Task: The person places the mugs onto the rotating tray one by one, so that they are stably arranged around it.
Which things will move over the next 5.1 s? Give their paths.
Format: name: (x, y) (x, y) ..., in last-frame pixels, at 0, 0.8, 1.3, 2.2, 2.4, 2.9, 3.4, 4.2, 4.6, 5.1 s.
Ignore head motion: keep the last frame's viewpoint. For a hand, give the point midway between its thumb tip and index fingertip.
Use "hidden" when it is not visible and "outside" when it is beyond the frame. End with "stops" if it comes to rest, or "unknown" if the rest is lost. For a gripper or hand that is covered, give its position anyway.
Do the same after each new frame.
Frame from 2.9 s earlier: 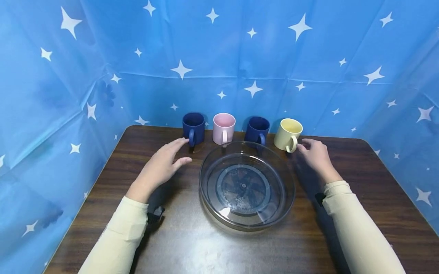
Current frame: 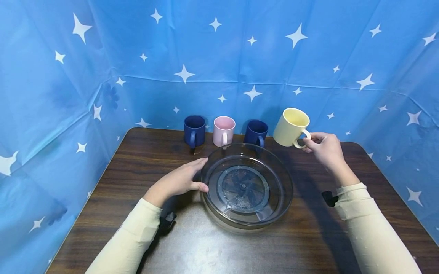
yellow mug: (291, 127) (266, 137) (252, 148) (244, 154) stops
dark blue mug: (256, 134) (256, 134) (256, 134) (256, 134) (256, 134) (256, 134) (255, 130) (256, 131) (260, 131) (270, 127)
right hand: (292, 138) (274, 146) (261, 153) (254, 154) (254, 154) (259, 141) (253, 145) (257, 144) (262, 142) (272, 137)

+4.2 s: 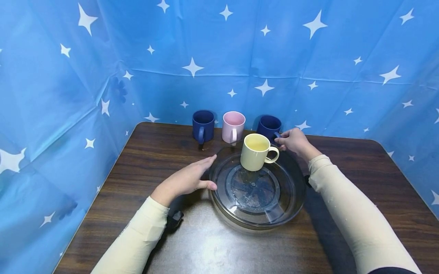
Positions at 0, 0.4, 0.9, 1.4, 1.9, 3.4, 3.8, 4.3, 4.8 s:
dark blue mug: (269, 129) (273, 129) (284, 125) (297, 123) (302, 137) (277, 171) stops
right hand: (267, 141) (273, 139) (283, 134) (296, 135) (302, 148) (276, 180) (275, 181) (274, 181) (276, 177)

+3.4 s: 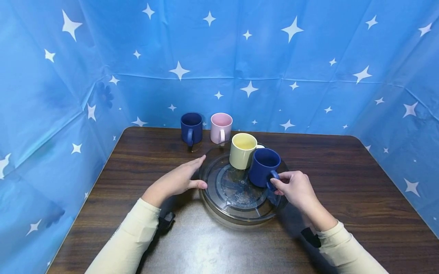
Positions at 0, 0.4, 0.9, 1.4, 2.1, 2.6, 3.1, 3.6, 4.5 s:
right hand: (264, 177) (263, 178) (262, 178) (264, 174) (278, 170) stops

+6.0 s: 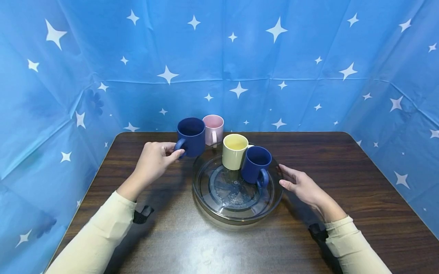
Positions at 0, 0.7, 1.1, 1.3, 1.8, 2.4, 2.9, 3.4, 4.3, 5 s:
dark blue mug: (191, 137) (196, 144) (201, 148) (203, 149) (212, 156) (222, 162) (231, 170) (239, 178) (246, 184) (248, 184)
left hand: (181, 152) (183, 158) (186, 162) (188, 164) (193, 170) (201, 175) (208, 180) (215, 186) (221, 191) (223, 188)

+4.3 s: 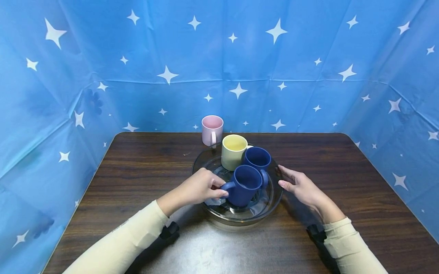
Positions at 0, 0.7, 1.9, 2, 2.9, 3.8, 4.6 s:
left hand: (221, 191) (222, 189) (214, 156) (207, 148) (208, 134) (200, 138) (195, 138)

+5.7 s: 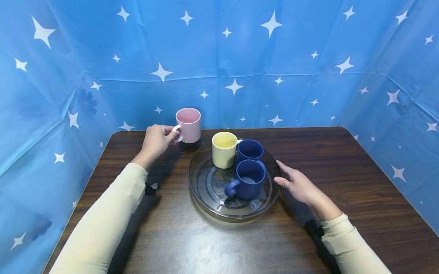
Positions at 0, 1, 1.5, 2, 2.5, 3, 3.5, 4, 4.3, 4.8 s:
pink mug: (189, 125) (185, 127) (183, 128) (183, 129) (185, 134) (193, 140) (203, 149) (208, 157) (210, 160) (215, 166)
left hand: (177, 131) (171, 134) (168, 134) (167, 136) (168, 140) (174, 146) (180, 154) (184, 161) (185, 164) (189, 168)

